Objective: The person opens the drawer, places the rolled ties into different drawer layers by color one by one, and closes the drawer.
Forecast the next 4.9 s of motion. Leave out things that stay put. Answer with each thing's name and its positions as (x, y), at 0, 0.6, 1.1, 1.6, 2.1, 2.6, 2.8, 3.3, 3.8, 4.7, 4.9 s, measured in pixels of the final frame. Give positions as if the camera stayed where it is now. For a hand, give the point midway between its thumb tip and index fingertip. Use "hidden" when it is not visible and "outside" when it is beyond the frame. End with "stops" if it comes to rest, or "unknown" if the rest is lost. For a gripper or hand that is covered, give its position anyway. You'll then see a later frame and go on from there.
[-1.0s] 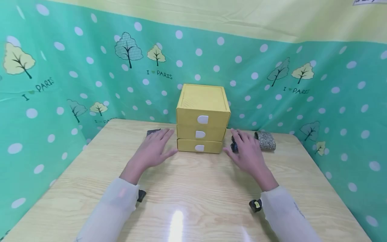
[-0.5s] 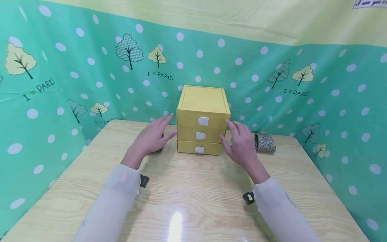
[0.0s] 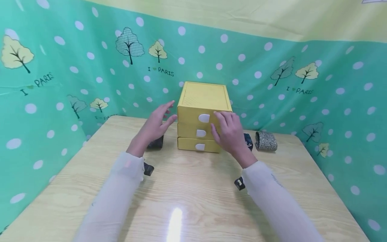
right hand: (212, 118) (200, 119) (201, 118) (201, 117) (201, 117) (201, 117) (201, 117) (201, 118) (201, 119) (201, 124) (201, 124)

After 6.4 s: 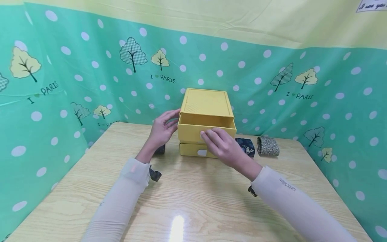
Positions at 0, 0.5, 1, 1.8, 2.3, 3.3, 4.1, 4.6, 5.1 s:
yellow drawer with white handle: (207, 134) (207, 136) (207, 140) (206, 145) (206, 147) (206, 155) stops
right hand: (202, 136) (202, 140) (201, 145) (201, 150) (201, 153) (201, 162) (207, 163) (232, 151) (248, 141)

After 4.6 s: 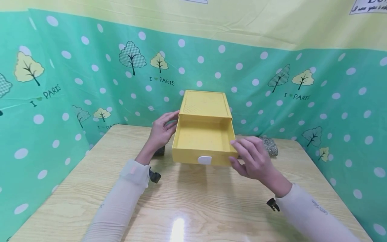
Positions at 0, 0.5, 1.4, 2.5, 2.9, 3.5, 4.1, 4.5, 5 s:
rolled navy blue patterned tie: (244, 148) (244, 148) (244, 148) (243, 148) (242, 147) (242, 142) (246, 133) (245, 131) (244, 129)
right hand: (230, 151) (246, 141) (242, 142) (239, 149) (238, 147) (241, 143) (246, 134) (244, 132) (244, 130)

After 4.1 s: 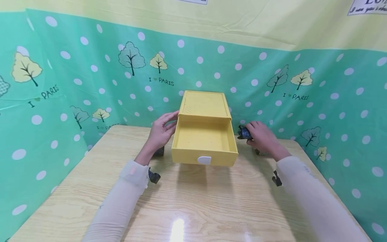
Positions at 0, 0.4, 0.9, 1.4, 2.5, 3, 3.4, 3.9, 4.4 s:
rolled navy blue patterned tie: (246, 133) (244, 131) (243, 129) (249, 118) (215, 123) (203, 132) (201, 136) (202, 138) (204, 138)
right hand: (245, 134) (243, 132) (243, 130) (249, 119) (214, 124) (201, 132) (196, 138) (197, 142) (199, 141)

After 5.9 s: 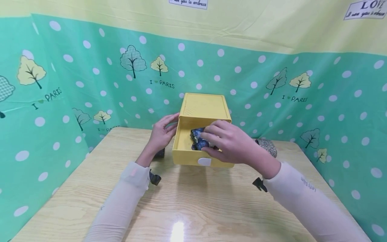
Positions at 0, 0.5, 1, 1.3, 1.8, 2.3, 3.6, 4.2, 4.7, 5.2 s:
yellow drawer with white handle: (205, 159) (205, 159) (205, 158) (205, 158) (205, 158) (205, 157) (205, 152) (206, 149) (206, 146) (206, 144)
right hand: (199, 145) (193, 158) (194, 163) (196, 165) (198, 164) (198, 162) (200, 156) (199, 153) (199, 150) (199, 148)

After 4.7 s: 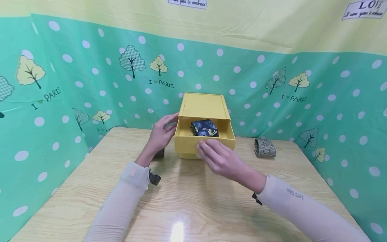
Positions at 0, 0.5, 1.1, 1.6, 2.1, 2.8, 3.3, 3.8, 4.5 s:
yellow drawer with white handle: (205, 146) (205, 144) (205, 140) (205, 137) (204, 135) (204, 132) (204, 129) (205, 127) (205, 125)
right hand: (199, 149) (199, 147) (198, 143) (198, 139) (198, 136) (198, 133) (198, 131) (199, 128) (199, 127)

